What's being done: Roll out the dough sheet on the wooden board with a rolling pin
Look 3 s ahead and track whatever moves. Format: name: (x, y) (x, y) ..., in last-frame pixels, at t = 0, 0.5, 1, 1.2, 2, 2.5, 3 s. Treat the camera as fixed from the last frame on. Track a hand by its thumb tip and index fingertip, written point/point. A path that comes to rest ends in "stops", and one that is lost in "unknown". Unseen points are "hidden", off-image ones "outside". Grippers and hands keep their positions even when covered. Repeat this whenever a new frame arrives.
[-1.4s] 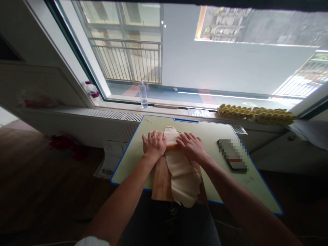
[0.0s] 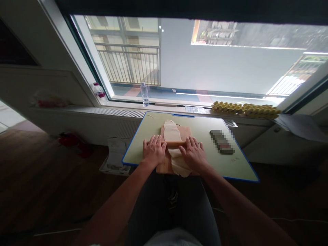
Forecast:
wooden rolling pin: (174, 143) (173, 137) (171, 130) (172, 131) (175, 143) (170, 134) (170, 132)
left hand: (165, 143)/(163, 135) (166, 129)/(164, 126) (166, 116)/(163, 115) (166, 119)/(163, 116) (169, 146)/(164, 139) (164, 124)/(161, 121) (164, 120)/(160, 118)
right hand: (181, 147)/(187, 138) (179, 131)/(183, 128) (176, 117)/(181, 117) (177, 120)/(182, 118) (183, 144)/(187, 137) (173, 122)/(178, 119) (172, 118)/(178, 116)

